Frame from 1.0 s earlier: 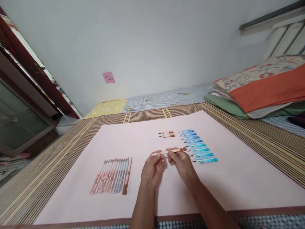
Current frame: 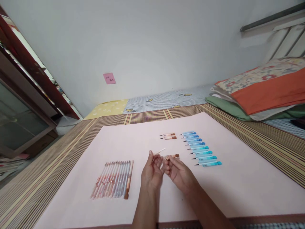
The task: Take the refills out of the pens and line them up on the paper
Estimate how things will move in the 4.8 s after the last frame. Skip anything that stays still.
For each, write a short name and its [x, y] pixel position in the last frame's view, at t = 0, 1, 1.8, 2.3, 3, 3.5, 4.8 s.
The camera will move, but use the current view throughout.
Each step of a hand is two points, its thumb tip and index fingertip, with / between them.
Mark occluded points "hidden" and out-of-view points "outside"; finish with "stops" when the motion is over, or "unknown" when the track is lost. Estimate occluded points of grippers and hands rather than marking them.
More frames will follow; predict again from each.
beige pen barrel: [154, 156] [161, 158] [162, 156] [165, 156] [170, 142] [170, 141] [168, 140]
brown and beige pen cap: [173, 156] [163, 169] [162, 168] [163, 169] [162, 168] stops
white pen refill: [161, 151] [171, 155] [192, 159] hidden hidden hidden [171, 144]
left hand: [152, 149]/[156, 155] [159, 149]/[163, 160] [158, 149]/[161, 160] [161, 149]/[164, 158] [158, 153]/[162, 156] stops
right hand: [168, 155]/[167, 160] [175, 154]/[174, 153] [188, 144]/[186, 144] [171, 154]/[170, 157] [174, 139]/[173, 140] [174, 139]/[174, 140] [175, 144]/[174, 144]

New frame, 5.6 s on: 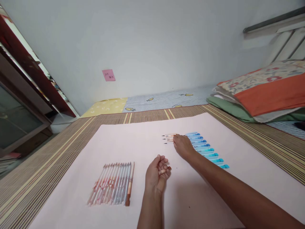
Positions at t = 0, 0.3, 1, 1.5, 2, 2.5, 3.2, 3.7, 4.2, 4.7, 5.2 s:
brown and beige pen cap: [165, 170] [165, 170] [165, 170] [165, 170] [165, 170] [165, 170] [162, 166] [170, 153] [173, 145] stops
left hand: [160, 155]/[163, 157] [160, 155]/[164, 157] [160, 155]/[163, 157] [160, 155]/[164, 157] [160, 155]/[164, 157] [160, 155]/[163, 157] [154, 154]/[160, 156] [153, 153]/[159, 155] [155, 155]/[158, 156] stops
right hand: [175, 141]/[174, 142] [177, 141]/[175, 140] [186, 140]/[186, 141] [180, 141]/[182, 142] [180, 140]/[182, 141] [173, 141]/[175, 139] [165, 160]/[162, 159] [169, 152]/[169, 155] [174, 142]/[174, 144] stops

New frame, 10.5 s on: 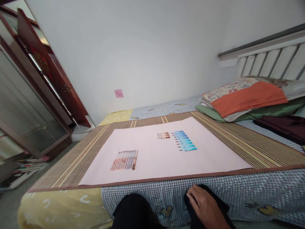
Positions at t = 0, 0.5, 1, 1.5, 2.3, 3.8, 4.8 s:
beige pen barrel: [136, 157] [136, 157] [136, 157] [136, 157] [138, 159] [158, 141] [158, 140]
brown and beige pen cap: [134, 165] [134, 165] [134, 165] [134, 165] [140, 169] [168, 139] [169, 139]
right hand: [190, 192]/[189, 198] [189, 192]/[189, 198] [189, 192]/[189, 198] [190, 194]/[189, 199] [190, 192]/[189, 197] [162, 138]/[161, 142] [163, 139]/[163, 143]

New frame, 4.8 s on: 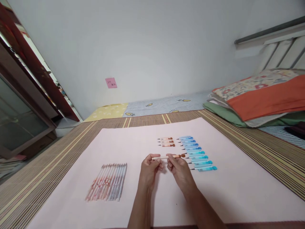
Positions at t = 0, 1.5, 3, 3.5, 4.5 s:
beige pen barrel: [161, 158] [149, 159] [157, 160] [162, 161] [168, 149]
brown and beige pen cap: [178, 156] [167, 161] [157, 172] [158, 174] [160, 173]
white pen refill: hidden [156, 153] [176, 156] [177, 161] hidden
left hand: [162, 156]/[159, 157] [147, 153]/[150, 158] [154, 154]/[156, 160] [159, 153]/[159, 162] [161, 158]/[161, 161]
right hand: [168, 154]/[166, 158] [165, 159]/[165, 163] [182, 154]/[185, 155] [169, 160]/[166, 157] [173, 146]/[172, 148]

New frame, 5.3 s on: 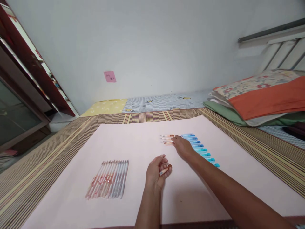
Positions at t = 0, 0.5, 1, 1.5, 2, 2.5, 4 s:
white pen refill: hidden hidden hidden hidden hidden [180, 143] [169, 146]
right hand: [174, 142]/[173, 143] [174, 142]/[173, 143] [181, 140]/[180, 142] [175, 143]/[175, 144] [175, 142]/[175, 143] [179, 132]/[176, 138] [174, 145]/[175, 147]

